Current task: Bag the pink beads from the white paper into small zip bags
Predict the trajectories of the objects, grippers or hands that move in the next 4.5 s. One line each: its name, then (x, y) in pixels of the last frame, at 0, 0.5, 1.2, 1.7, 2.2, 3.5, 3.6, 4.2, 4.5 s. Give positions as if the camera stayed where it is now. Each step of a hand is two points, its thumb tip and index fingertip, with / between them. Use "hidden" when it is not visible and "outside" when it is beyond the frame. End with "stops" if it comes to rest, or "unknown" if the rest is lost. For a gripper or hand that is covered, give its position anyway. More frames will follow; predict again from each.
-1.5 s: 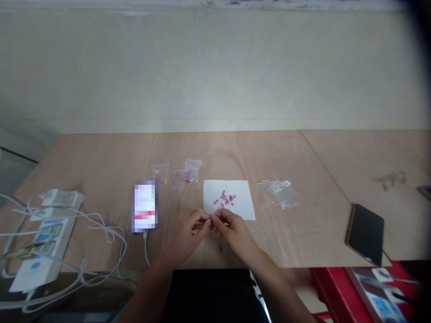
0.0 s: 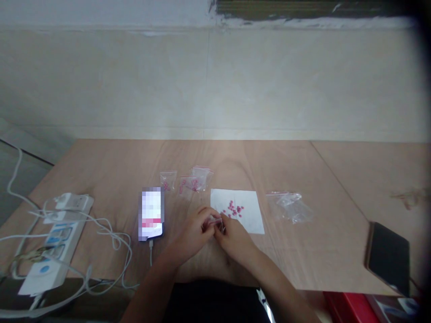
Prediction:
small clear zip bag with pink beads: (215, 223) (216, 228) (218, 212) (220, 212) (221, 209) (224, 206) stops
left hand: (212, 226)/(221, 221) (219, 248)/(217, 210) (212, 221)/(210, 205) (214, 219)/(212, 203) (214, 218)/(212, 202) (220, 214)/(218, 199) stops
right hand: (215, 226)/(212, 226) (223, 228)/(219, 232) (234, 220)/(233, 213) (232, 217)/(230, 218) (231, 215)/(230, 213) (235, 213)/(234, 216) (235, 213)/(234, 217) (235, 211)/(235, 214) (236, 213)/(236, 214)

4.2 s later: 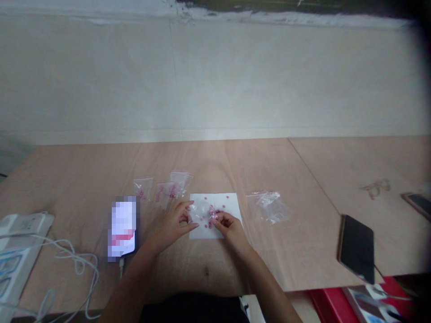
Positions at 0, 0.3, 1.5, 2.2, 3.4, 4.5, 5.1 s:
small clear zip bag with pink beads: (201, 213) (201, 214) (197, 258) (201, 242) (202, 247) (265, 203) hidden
small clear zip bag with pink beads: (165, 192) (165, 192) (165, 192) (165, 192) (165, 192) (157, 197) (195, 243)
left hand: (196, 224)/(195, 205) (195, 226)/(193, 206) (190, 243)/(192, 248) (195, 230)/(196, 234) (194, 236)/(193, 245) (153, 203)/(161, 195) (178, 259)/(195, 251)
right hand: (212, 220)/(213, 222) (213, 222)/(215, 222) (204, 249)/(205, 234) (200, 224)/(202, 227) (199, 233)/(201, 240) (264, 197)/(276, 192) (203, 234)/(202, 244)

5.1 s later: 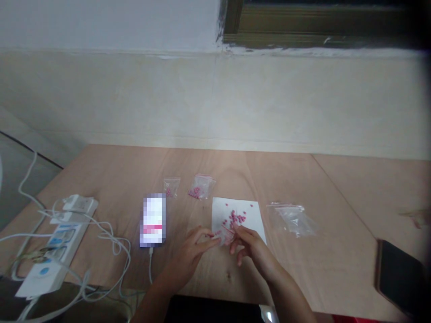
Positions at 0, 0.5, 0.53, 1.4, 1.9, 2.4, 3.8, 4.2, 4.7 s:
small clear zip bag with pink beads: (224, 235) (224, 218) (224, 217) (216, 234) (216, 235) (215, 227) (212, 220) (214, 224) (215, 230)
left hand: (209, 248)/(225, 243) (196, 240)/(222, 230) (195, 239)/(221, 228) (216, 231)/(211, 242) (213, 243)/(210, 248) (214, 233)/(210, 240) (209, 228)/(214, 215) (207, 227)/(214, 217) (212, 240)/(222, 230)
right hand: (233, 227)/(230, 239) (230, 221)/(230, 227) (229, 221)/(229, 228) (216, 236)/(219, 242) (219, 243)/(224, 249) (215, 234)/(216, 242) (214, 229)/(216, 238) (219, 229)/(221, 238) (221, 232)/(218, 236)

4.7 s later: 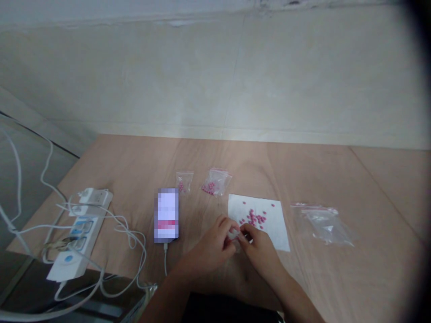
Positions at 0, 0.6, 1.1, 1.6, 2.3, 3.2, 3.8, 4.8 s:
small clear zip bag with pink beads: (234, 233) (239, 227) (239, 231) (239, 233) (243, 240) (239, 227) (240, 219) (240, 212)
left hand: (231, 245)/(242, 236) (201, 212)/(200, 202) (180, 216)/(174, 200) (207, 231)/(203, 205) (236, 253)/(235, 222) (232, 242)/(225, 221) (233, 229)/(229, 212) (231, 221)/(232, 203)
right hand: (239, 234)/(235, 238) (245, 228)/(242, 233) (246, 233)/(243, 240) (244, 234)/(242, 241) (248, 236)/(246, 248) (253, 238)/(254, 241) (255, 227)/(255, 227) (259, 218)/(257, 217)

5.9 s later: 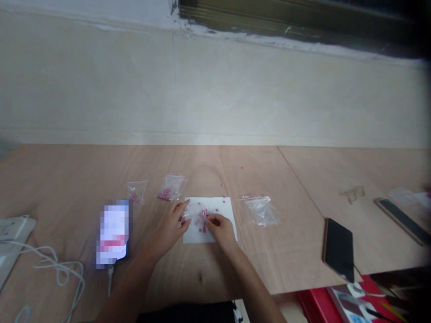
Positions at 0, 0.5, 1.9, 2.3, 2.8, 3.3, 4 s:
small clear zip bag with pink beads: (195, 218) (196, 215) (191, 207) (186, 208) (186, 219) (186, 211) (191, 222)
pink bead: (222, 184) (222, 184) (222, 184) (221, 180) (212, 205) hidden hidden
left hand: (189, 219)/(192, 202) (190, 213)/(193, 203) (182, 213)/(181, 202) (181, 215)/(179, 205) (178, 226)/(176, 213) (177, 218)/(175, 207) (182, 235)/(177, 219)
right hand: (206, 219)/(205, 222) (206, 217)/(204, 222) (221, 190)/(221, 187) (221, 178)/(222, 175) (216, 203)/(213, 201) (225, 196)/(223, 197) (212, 220)/(208, 227)

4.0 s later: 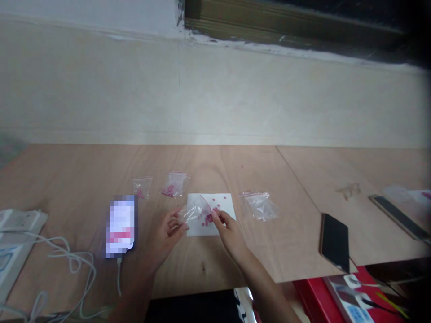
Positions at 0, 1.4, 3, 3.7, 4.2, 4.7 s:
small clear zip bag with pink beads: (195, 212) (201, 237) (253, 203) hidden hidden hidden
small clear zip bag with pink beads: (174, 186) (174, 186) (175, 192) (190, 204) (172, 215) (159, 209)
left hand: (186, 225)/(182, 212) (190, 222)/(191, 226) (165, 194)/(169, 190) (170, 220)/(177, 206) (165, 219)/(166, 215) (154, 212)/(154, 208)
right hand: (215, 212)/(210, 219) (199, 219)/(200, 223) (251, 202)/(253, 194) (192, 205)/(194, 210) (183, 211)/(185, 218) (172, 182)/(173, 179)

